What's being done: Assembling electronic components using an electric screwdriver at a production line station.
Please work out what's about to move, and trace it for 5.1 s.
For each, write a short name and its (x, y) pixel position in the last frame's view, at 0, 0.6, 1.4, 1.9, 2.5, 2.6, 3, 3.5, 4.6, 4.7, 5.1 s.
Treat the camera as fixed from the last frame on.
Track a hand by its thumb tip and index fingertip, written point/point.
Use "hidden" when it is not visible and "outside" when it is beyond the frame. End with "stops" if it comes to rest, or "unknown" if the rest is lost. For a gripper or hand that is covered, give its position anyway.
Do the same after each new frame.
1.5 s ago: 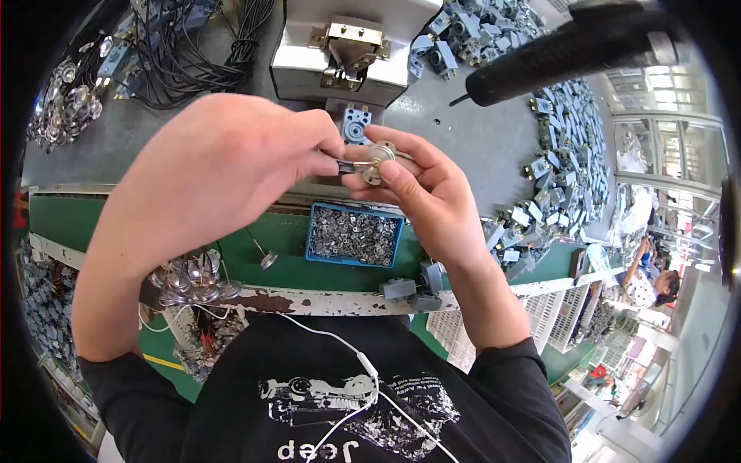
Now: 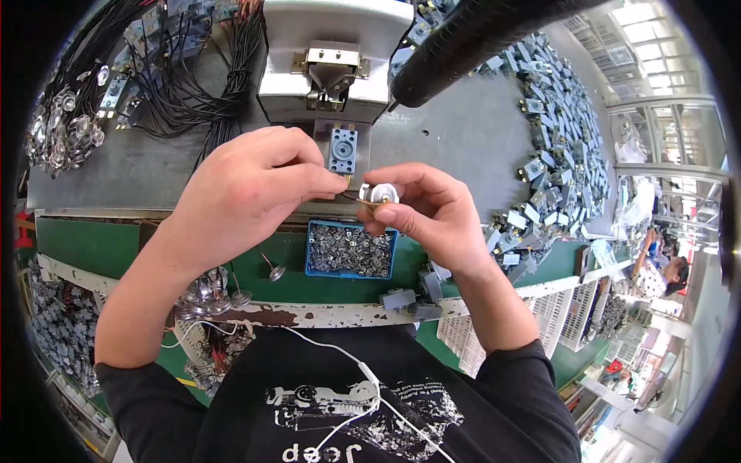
black electric screwdriver: (480, 35) (480, 35) (480, 35) (478, 53) outside outside outside (456, 14) (446, 23) (451, 24) (416, 72)
metal disc with black wire: (381, 197) (344, 207) (346, 147) (345, 152) (343, 153) (342, 154) (345, 154) (345, 155) (340, 161) (344, 161) (340, 153)
left hand: (312, 191)/(333, 184) (306, 227)/(320, 231) (324, 174)/(331, 152) (324, 169)/(328, 155) (329, 171)/(331, 159) (329, 172)/(331, 159) (332, 170)/(334, 158) (326, 172)/(329, 157) (329, 175)/(330, 158) (327, 177)/(329, 161) (323, 258)/(328, 251)
right hand: (372, 218)/(362, 179) (346, 213)/(328, 197) (384, 188)/(385, 134) outside unknown

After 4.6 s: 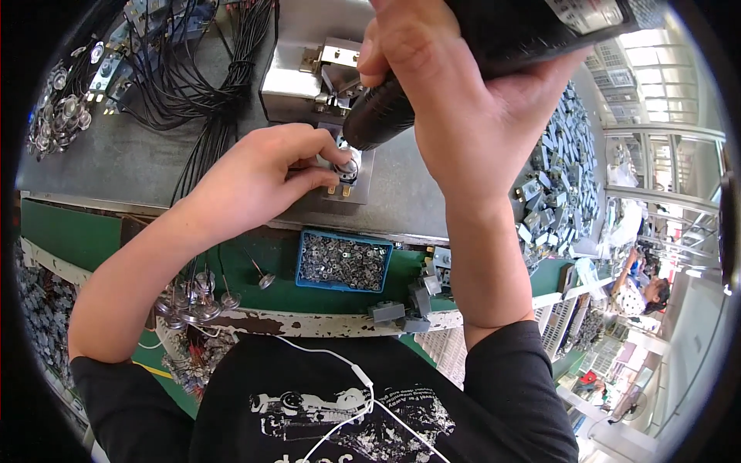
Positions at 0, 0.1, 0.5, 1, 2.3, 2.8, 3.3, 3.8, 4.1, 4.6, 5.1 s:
black electric screwdriver: (486, 41) (490, 43) (440, 86) (544, 11) (448, 65) (568, 108) (541, 88) (539, 98) (524, 143) (536, 41) (536, 41)
blue-grey switch housing: (345, 171) (345, 171) (345, 171) (345, 171) (345, 171) (345, 171) (345, 171) (345, 171) (341, 172) (142, 18) (157, 48)
metal disc with black wire: (346, 167) (350, 166) (348, 158) (348, 158) (348, 158) (348, 158) (348, 158) (339, 173) (333, 183) hidden hidden
left hand: (333, 181)/(336, 163) (331, 182)/(335, 165) (319, 266)/(325, 258) (325, 278)/(332, 271) (328, 181)/(328, 173) (343, 179)/(336, 156) (343, 177)/(347, 140) (344, 186)/(349, 147) (331, 208)/(355, 173) (134, 23)/outside (145, 79)/(161, 27)
right hand: (342, 20)/outside (334, 23)/outside (464, 29)/(517, 12) unknown

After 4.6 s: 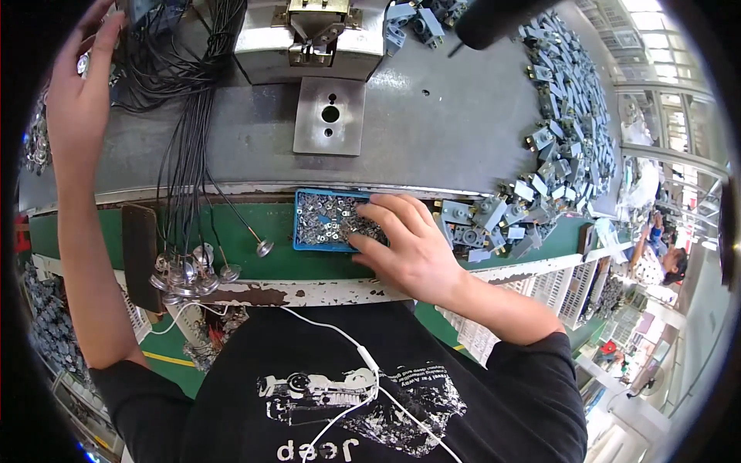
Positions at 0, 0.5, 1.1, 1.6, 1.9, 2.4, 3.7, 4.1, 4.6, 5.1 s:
blue-grey switch housing: (113, 21) (128, 40) (143, 18) (151, 13) (119, 28) (119, 28) hidden hidden hidden hidden
blue tray of small metal parts: (338, 220) (334, 230) (342, 228) (322, 238) stops
bundle of black wires with metal discs: (185, 179) (185, 179) (185, 179) (185, 179) (185, 179) (194, 182) (187, 188) (176, 183) (184, 190) (210, 169)
left hand: (106, 27)/(111, 4) (121, 71)/(129, 22) (131, 67)/(140, 28) (136, 40)/(142, 5) (124, 90)/(115, 45) (215, 147)/(183, 137) (194, 180)/(167, 156) (172, 198)/(164, 168) (166, 194)/(182, 166) (225, 265)/(229, 258)
right hand: (361, 263)/(355, 239) (360, 272)/(354, 257) (385, 205)/(372, 193) outside (388, 234)/(378, 176) (326, 224)/(290, 169) (217, 203)/(225, 206) (236, 172)/(239, 182) (250, 162)/(239, 156) (259, 168)/(248, 161)

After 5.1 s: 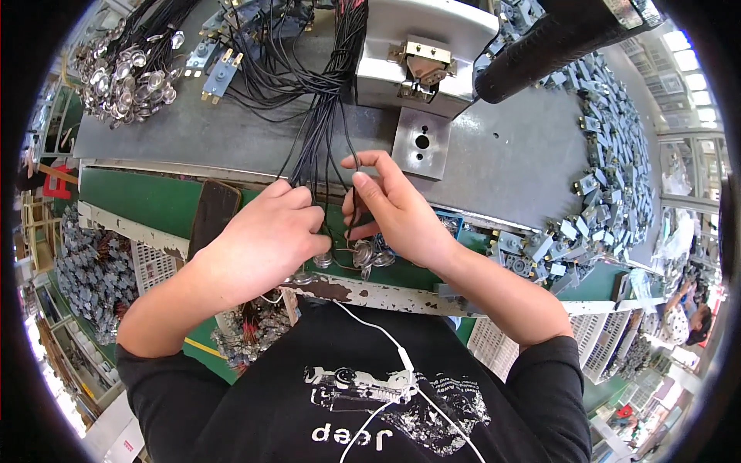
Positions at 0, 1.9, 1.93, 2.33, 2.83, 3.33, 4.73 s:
bundle of black wires with metal discs: (313, 168) (314, 215) stops
metal disc with black wire: hidden (406, 255) (402, 257) (422, 219) (444, 175) (452, 169) (450, 164)
left hand: (302, 255)/(307, 249) (341, 217)/(351, 205) (341, 218)/(351, 207) (351, 199)/(363, 189) (340, 168)/(353, 162) (368, 163)/(373, 155) (390, 181)/(390, 168)
right hand: (354, 177)/(341, 170) (390, 244)/(379, 223) (391, 241)/(380, 222) (391, 273)/(392, 221) (421, 199)/(410, 172) (449, 168)/(432, 143) (428, 190)/(443, 133)

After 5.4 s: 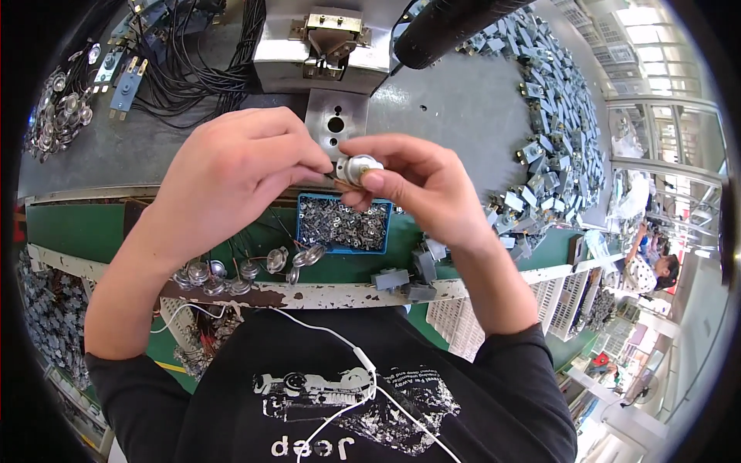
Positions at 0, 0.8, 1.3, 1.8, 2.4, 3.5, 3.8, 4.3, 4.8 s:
metal disc with black wire: (360, 170) (330, 206) (327, 203) (324, 201) (320, 201) (319, 190) (325, 188) (321, 192) (323, 201)
blue-grey switch housing: hidden hidden (536, 86) (348, 105) (338, 122) stops
heap of blue-grey switch housings: (562, 133) (562, 133) (562, 133) (562, 133) (562, 133) (506, 154) (487, 154) (465, 147) (466, 142)
left hand: (298, 176)/(313, 164) (284, 231)/(305, 235) (309, 227)/(325, 205) (303, 226)/(326, 202) (296, 224)/(323, 199) (295, 208)/(320, 183) (303, 207)/(327, 187) (298, 212)/(327, 180) (302, 222)/(328, 188)
right hand: (360, 180)/(339, 146) (330, 199)/(310, 184) (541, 103)/(530, 82) (340, 150)/(329, 108) (363, 153)/(372, 107) (587, 212)/(609, 216) (556, 234)/(571, 225) (496, 160)/(518, 145) (503, 157)/(535, 135)

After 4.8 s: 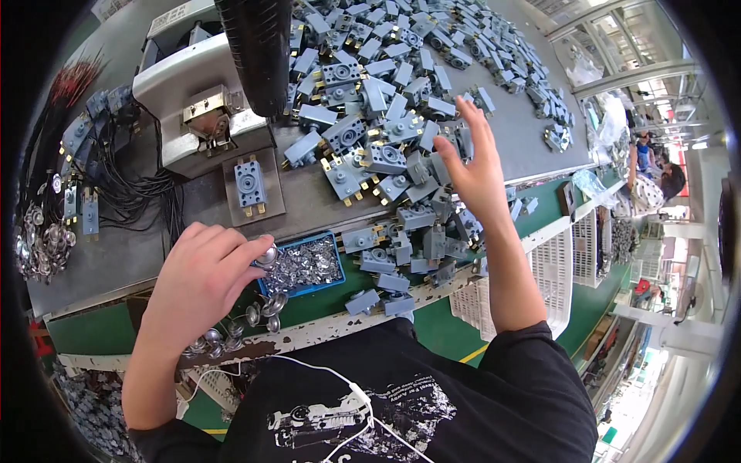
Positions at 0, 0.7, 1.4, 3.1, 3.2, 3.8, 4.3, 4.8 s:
black electric screwdriver: (257, 46) (257, 46) (280, 49) outside (265, 3) (271, 12) (278, 12) (234, 109)
metal disc with black wire: (265, 253) (258, 252) (253, 184) (255, 181) (256, 183) (256, 183) (256, 182) (250, 180)
heap of blue-grey switch housings: (394, 139) (365, 156) stops
left hand: (256, 277)/(263, 241) (247, 274)/(253, 241) (241, 203)/(245, 182) (250, 203)/(248, 184) (248, 203)/(247, 185) stops
right hand: (436, 139)/(462, 101) (468, 211)/(505, 184) outside (147, 50)/outside (136, 51)/outside (142, 66)/(179, 2) (141, 93)/(157, 35) (147, 57)/outside

